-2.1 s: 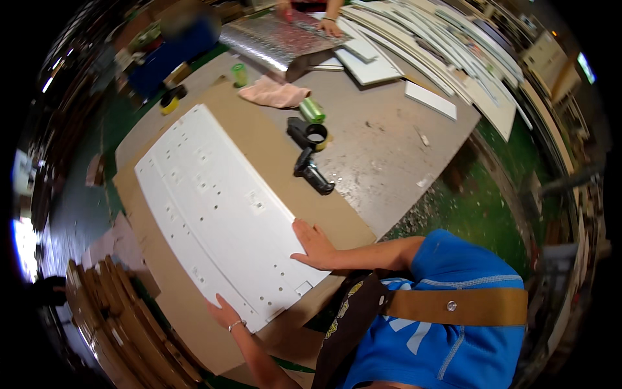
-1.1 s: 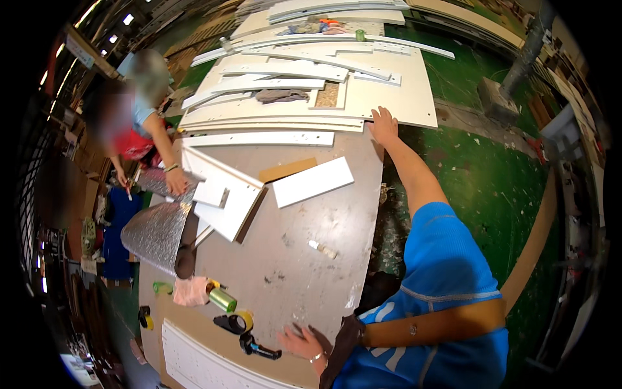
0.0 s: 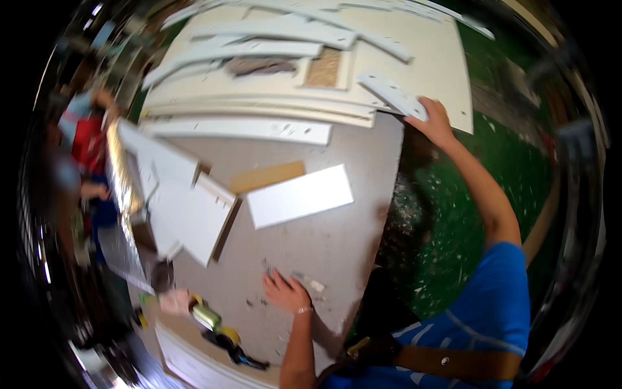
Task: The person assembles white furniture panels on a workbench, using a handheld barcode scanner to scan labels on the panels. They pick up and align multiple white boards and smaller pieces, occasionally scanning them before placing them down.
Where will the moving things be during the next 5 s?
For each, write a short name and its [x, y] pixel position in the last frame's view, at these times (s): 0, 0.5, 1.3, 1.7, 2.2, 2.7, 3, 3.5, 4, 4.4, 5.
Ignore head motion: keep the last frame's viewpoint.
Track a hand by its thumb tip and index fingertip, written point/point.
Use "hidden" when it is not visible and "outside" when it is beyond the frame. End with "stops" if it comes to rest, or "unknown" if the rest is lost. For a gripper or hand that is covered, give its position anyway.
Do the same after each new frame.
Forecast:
small white drilled board: [393, 95] [229, 292] [145, 349] [157, 344] stops
black barcode scanner: [247, 359] [247, 359] [247, 359] [247, 359] [247, 359] [247, 359] [247, 359] [197, 360] [150, 341] [151, 342] [153, 336]
left hand: [293, 278]/[276, 271] [275, 334]/[259, 327] outside outside outside outside [251, 377]/[236, 376] [248, 379]/[237, 377] outside outside outside
right hand: [412, 119]/[422, 101] [269, 276]/[258, 254] [156, 344]/[141, 335] [161, 333]/[153, 328] [164, 330]/[159, 331] [221, 335]/[211, 329] [256, 354]/[255, 343] [198, 352]/[201, 346] [142, 338]/[150, 334] [152, 341]/[153, 335] [157, 337]/[158, 329]

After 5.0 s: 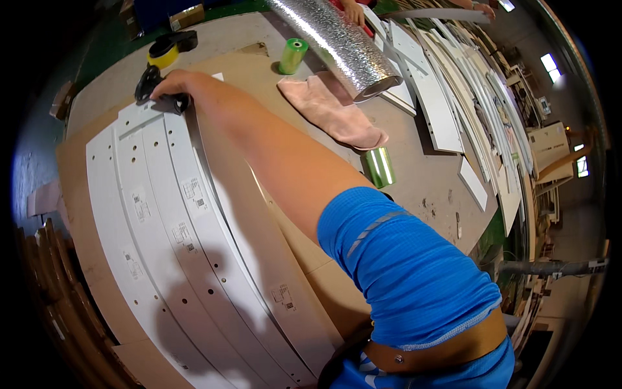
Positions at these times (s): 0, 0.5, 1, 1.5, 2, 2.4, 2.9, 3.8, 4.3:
black barcode scanner: [158, 89] [397, 188] [427, 215] stops
large white panel with brown groove: [436, 105] [436, 105] [436, 105] [450, 124] [495, 202] [514, 231] [484, 298] [160, 316] [163, 285]
left hand: [287, 374]/[286, 369] [280, 375]/[280, 372] [313, 384]/[315, 382] [411, 317]/[386, 311] [451, 239]/[439, 236] [476, 266]/[464, 260] [437, 342]/[426, 331] [173, 342]/[158, 337] [164, 340]/[153, 334]
right hand: [152, 101]/[162, 97] [384, 200]/[388, 181] [413, 147]/[405, 149] [421, 156]/[416, 158] [461, 262]/[453, 266] [480, 236]/[468, 230] [457, 270]/[450, 258] [251, 332]/[233, 304] [256, 349]/[227, 329]

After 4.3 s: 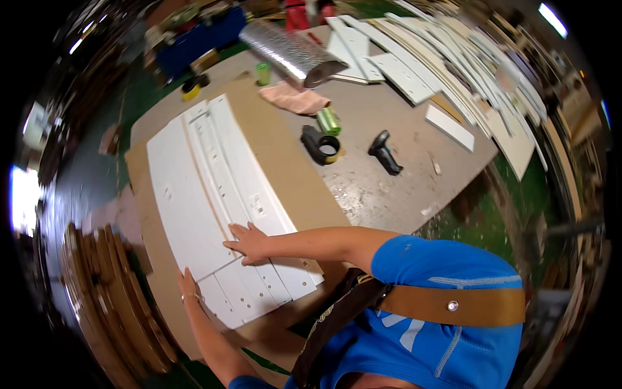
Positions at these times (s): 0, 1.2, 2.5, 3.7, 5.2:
white four-hole panel: [402, 77] [402, 81] [412, 93] [398, 97] [366, 153]
left hand: [187, 267]/[181, 269] [316, 266]/[304, 265] [372, 235]/[363, 229] [389, 150]/[381, 142] [353, 195]/[353, 193]
right hand: [245, 261]/[226, 239] [403, 105]/[401, 109] [408, 104]/[404, 103] [407, 108]/[420, 99] [402, 163]/[397, 153]

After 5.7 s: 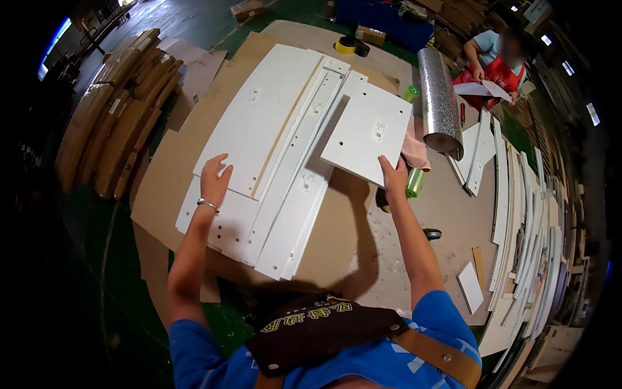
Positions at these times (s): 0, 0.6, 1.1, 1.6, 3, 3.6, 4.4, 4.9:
large white panel with brown groove: [264, 117] [263, 125] [262, 120] [267, 121] [253, 125] stops
white four-hole panel: [369, 131] [337, 103] [331, 112] [338, 104] [334, 99] [334, 99] [349, 109] [221, 241]
left hand: [230, 168]/[226, 156] [239, 114]/[230, 102] [238, 108]/[232, 96] [243, 104]/[236, 94] [341, 287]/[345, 268] [271, 275]/[266, 262] [254, 259]/[251, 245] [217, 255]/[220, 250]
right hand: [381, 158]/[387, 154] [355, 99]/[364, 95] [303, 54]/[314, 58] [340, 79]/[355, 68] [402, 277]/[407, 267] [384, 220]/[384, 211] [377, 125]/[381, 121] [273, 233]/[275, 231]

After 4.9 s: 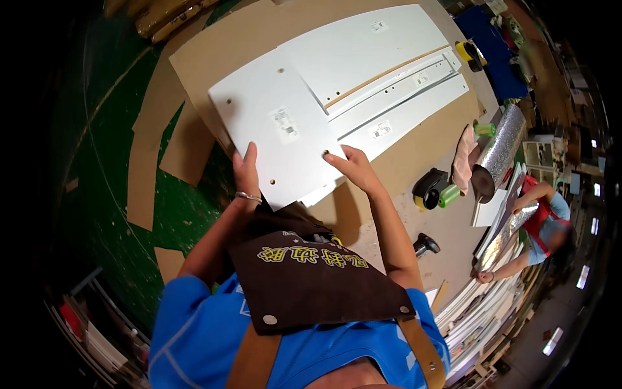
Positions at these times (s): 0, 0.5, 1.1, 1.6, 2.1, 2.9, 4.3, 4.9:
large white panel with brown groove: [364, 51] [364, 51] [364, 51] [364, 51] [375, 50] [384, 49] [377, 44] [377, 44]
white four-hole panel: [277, 131] [276, 121] [291, 128] [289, 123] stops
left hand: [254, 142]/[257, 138] [271, 151]/[251, 135] [263, 55]/[254, 48] [293, 51]/[280, 41] [355, 39]/[351, 21] [354, 43]/[355, 26] [283, 193]/[315, 178] [283, 181]/[311, 168]
right hand: [331, 156]/[328, 155] [332, 170]/[341, 153] [318, 191]/[340, 184] [352, 164]/[370, 167] [385, 126]/[409, 129] [448, 59]/[456, 60] [300, 205]/[313, 178] [300, 194]/[314, 172]

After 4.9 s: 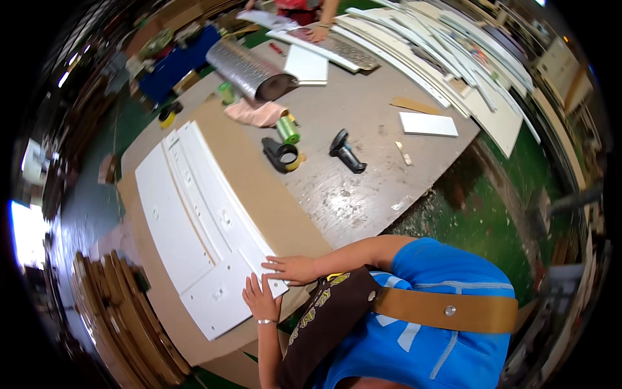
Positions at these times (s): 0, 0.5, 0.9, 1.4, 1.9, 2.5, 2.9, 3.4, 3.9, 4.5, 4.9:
long white plank with label: hidden [429, 52] [429, 52] [429, 52] [429, 52] [429, 52] [432, 53] [439, 82] [428, 81] [419, 105] [373, 124]
long narrow white plank: hidden hidden hidden hidden [410, 36] [410, 36] [410, 36] [410, 36] [419, 42] [416, 51] [415, 61]
left hand: [279, 296]/[263, 276] [296, 290]/[271, 272] [366, 224]/[355, 205] [359, 225]/[346, 203] [362, 221]/[347, 199] [400, 164]/[388, 159] [447, 130]/[439, 122] [459, 110]/[449, 106] [464, 123]/[447, 120] [460, 140]/[442, 135] [437, 153]/[408, 148]
right hand: [291, 283]/[266, 274] [336, 220]/[324, 205] [428, 144]/[427, 135] [430, 122]/[430, 115] [459, 159]/[461, 151] [465, 91]/[466, 83] [462, 91]/[460, 77] [465, 129]/[460, 115] [443, 60]/[443, 56] [436, 66]/[435, 66] [437, 78]/[430, 72]

